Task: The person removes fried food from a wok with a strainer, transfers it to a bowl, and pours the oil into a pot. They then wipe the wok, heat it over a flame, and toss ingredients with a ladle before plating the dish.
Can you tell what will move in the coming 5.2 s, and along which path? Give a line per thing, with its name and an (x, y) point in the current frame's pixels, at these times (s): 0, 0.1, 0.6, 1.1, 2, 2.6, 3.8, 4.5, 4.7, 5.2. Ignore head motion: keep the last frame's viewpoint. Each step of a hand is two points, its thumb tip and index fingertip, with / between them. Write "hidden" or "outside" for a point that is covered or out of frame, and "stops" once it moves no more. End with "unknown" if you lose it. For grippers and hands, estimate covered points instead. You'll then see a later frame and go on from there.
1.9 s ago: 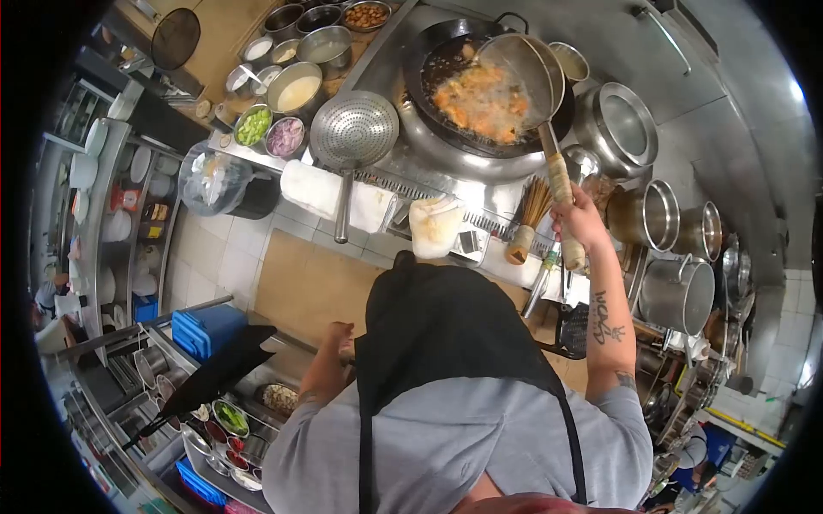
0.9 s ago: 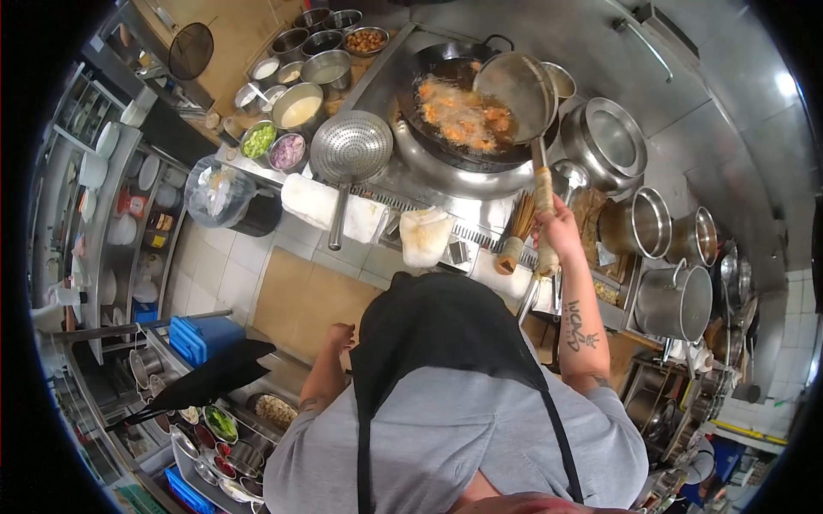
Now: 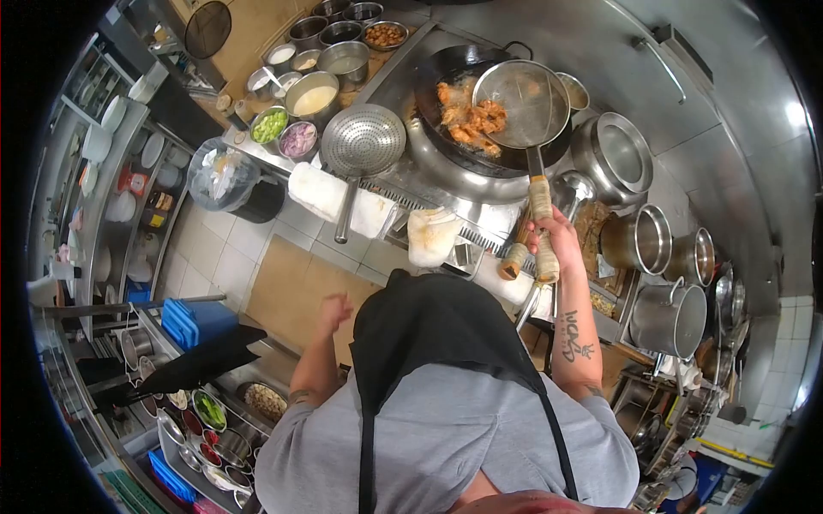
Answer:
wire mesh strainer with wooden handle: (521, 104) (513, 101) (489, 96) (471, 78) (397, 93) (559, 79) (544, 81) (528, 82) (516, 69) (489, 63)
perforated steel skimmer: (363, 141) (363, 141) (372, 137) (387, 139) (380, 139) (365, 146) stops
batch of small browned fried meat pieces: (478, 120) (476, 121) (456, 113) (448, 105) (392, 128) (360, 150) stops
left hand: (344, 294)/(348, 297) (334, 262)/(344, 266) (358, 211)/(356, 217) (375, 221)/(375, 227) (374, 220)/(373, 227) (353, 212)/(360, 218) (341, 295)/(340, 299) (343, 300)/(342, 305) stops
right hand: (540, 221)/(537, 205) (537, 221)/(534, 206) (527, 209)/(520, 191) (517, 195)/(511, 178) (472, 247)/(478, 208) (560, 212)/(581, 188) (546, 171)/(545, 166) (531, 167)/(531, 161) (526, 171)/(532, 152) (523, 165)/(526, 144)

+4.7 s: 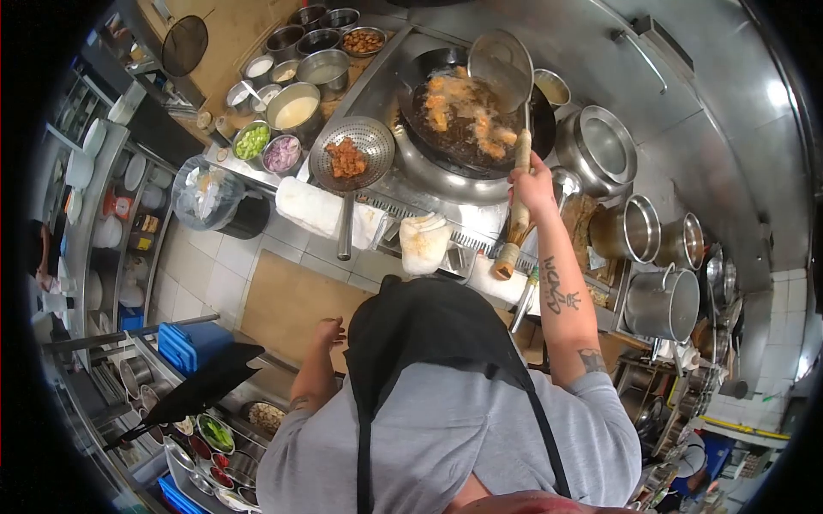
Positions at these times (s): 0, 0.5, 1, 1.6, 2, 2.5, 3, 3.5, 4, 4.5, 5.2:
wire mesh strainer with wooden handle: (500, 72) (473, 67) (490, 69) (508, 82) (523, 63) (466, 66) (471, 83) (418, 67) (336, 127) (329, 143) (544, 93)
left hand: (340, 317)/(339, 321) (340, 319)/(340, 323) (337, 324)/(336, 330) (336, 321)/(336, 327) (337, 327)/(336, 333) (336, 327)/(335, 332) (335, 329)/(335, 333) (335, 325)/(337, 331) (326, 249)/(331, 257) (345, 227)/(352, 234) (343, 336)/(346, 342)
right hand: (516, 174)/(520, 154) (512, 168)/(513, 146) (518, 167)/(512, 156) (515, 176)/(516, 164) (534, 181)/(555, 155) (495, 185)/(512, 156) (491, 174)/(489, 165) (475, 197)/(473, 171) (433, 234)/(431, 191) (440, 237)/(427, 199) (548, 220)/(570, 191)

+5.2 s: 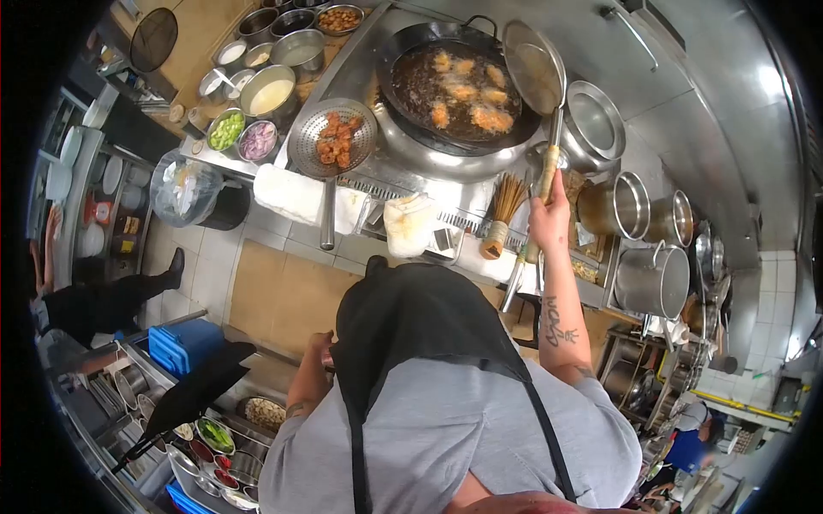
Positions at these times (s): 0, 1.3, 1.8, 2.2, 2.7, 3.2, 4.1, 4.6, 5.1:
wire mesh strainer with wooden handle: (534, 68) (496, 91) (504, 99) (475, 70) (423, 32) (512, 60) (524, 56) (489, 63) (518, 49)
left hand: (331, 324)/(335, 330) (329, 304)/(330, 308) (326, 310)/(326, 314) (326, 307)/(327, 313) (329, 309)/(330, 314) (326, 318)/(325, 320) (321, 312)/(322, 317) stops
right hand: (539, 198)/(561, 169) (515, 222)/(527, 195) (539, 229)/(532, 205) (523, 223)/(521, 189) (478, 193)/(494, 153) (522, 160)/(525, 145) (533, 167)/(538, 147) (499, 151)/(498, 142) (515, 166)/(532, 143)

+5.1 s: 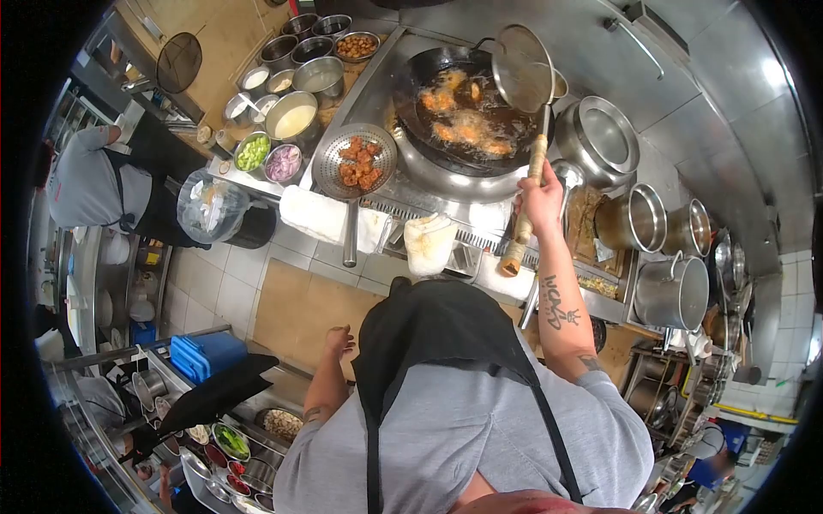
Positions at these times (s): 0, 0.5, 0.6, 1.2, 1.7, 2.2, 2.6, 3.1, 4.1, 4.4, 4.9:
wire mesh strainer with wooden handle: (522, 69) (482, 85) (480, 90) (475, 91) (471, 93) (505, 84) (511, 97) (542, 89) (518, 97) (540, 88) (507, 76)
left hand: (348, 326)/(349, 329) (349, 325)/(349, 330) (348, 322)/(349, 326) (351, 327)/(351, 331) (351, 326)/(351, 331) (349, 328)/(350, 333) (349, 325)/(349, 331) (347, 319)/(350, 323) (366, 295)/(367, 304) (357, 290)/(356, 298) (360, 292)/(360, 299)
right hand: (526, 183)/(542, 160) (504, 197)/(510, 173) (505, 197)/(506, 176) (506, 227)/(517, 197) (500, 215)/(514, 187) (514, 206)/(533, 182) (523, 186)/(519, 177) (549, 204)/(558, 183) (545, 207)/(541, 188) (561, 201)/(559, 182) (548, 208)/(556, 181)

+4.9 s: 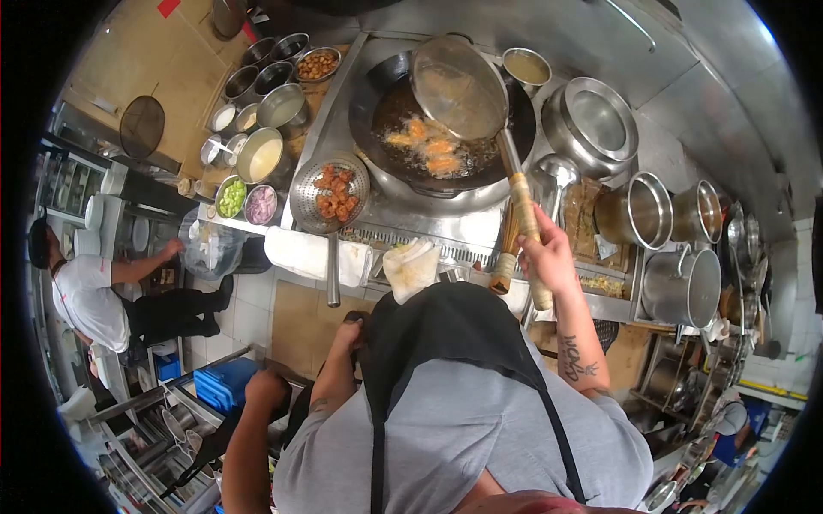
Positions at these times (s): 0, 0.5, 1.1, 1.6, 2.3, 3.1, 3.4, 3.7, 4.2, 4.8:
wire mesh strainer with wooden handle: (459, 89) (447, 92) (471, 85) (490, 102) (365, 89) (411, 64) (440, 99) stops
batch of small browned fried meat pieces: (336, 193) (336, 193) (336, 193) (336, 193) (336, 193) (336, 193) (336, 193) (336, 193) (332, 195) (318, 184)
left hand: (356, 318)/(358, 324) (362, 325)/(362, 329) (360, 319)/(360, 323) (360, 320)/(362, 323) (360, 319)/(365, 322) (365, 329)/(368, 334) (365, 329)/(367, 334) (337, 300)/(352, 304) (339, 264)/(341, 263) (340, 278)/(338, 274)
right hand: (522, 239)/(532, 203) (527, 240)/(535, 200) (515, 225)/(526, 191) (531, 220)/(523, 202) (456, 244)/(450, 202) (495, 221)/(503, 182) (501, 226)/(505, 190) (523, 232)/(532, 218) (538, 291)/(547, 285) (540, 293)/(546, 284)

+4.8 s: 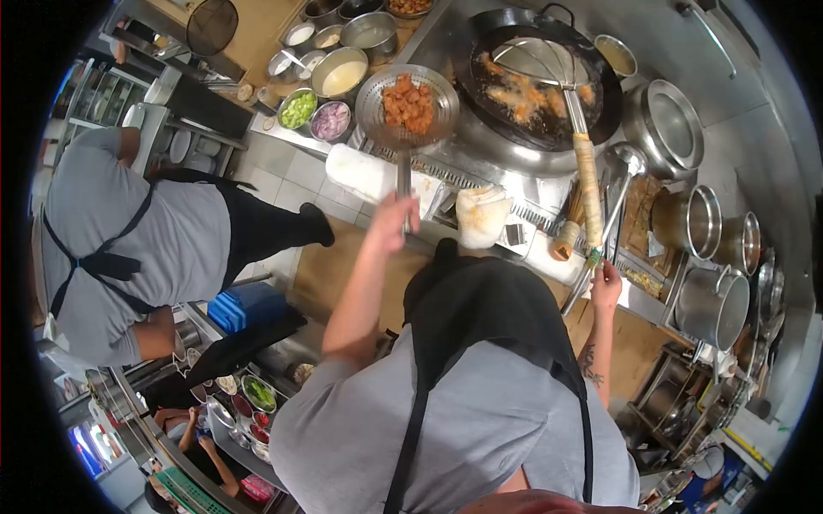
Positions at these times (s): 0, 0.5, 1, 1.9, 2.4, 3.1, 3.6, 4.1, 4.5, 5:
perforated steel skimmer: (406, 107) (417, 109) (397, 102) (658, 442) outside outside outside (697, 403) (552, 171) (389, 121)
batch of small browned fried meat pieces: (408, 105) (413, 115) (410, 109) (652, 464) outside outside outside outside hidden hidden
left hand: (416, 202)/(414, 198) (407, 222)/(409, 206) (377, 195)/(385, 188) (588, 475)/(598, 461) outside outside outside (598, 438)/(614, 424) (486, 347)/(500, 315) (380, 221)/(386, 208)
right hand: (597, 268)/(603, 262) (590, 287)/(599, 279) (546, 362)/(553, 357) (557, 452)/(562, 445) (523, 495)/(528, 488) (517, 499)/(521, 494) (521, 496)/(526, 492) (546, 452)/(554, 442) (564, 401)/(572, 386) (589, 219)/(616, 195)

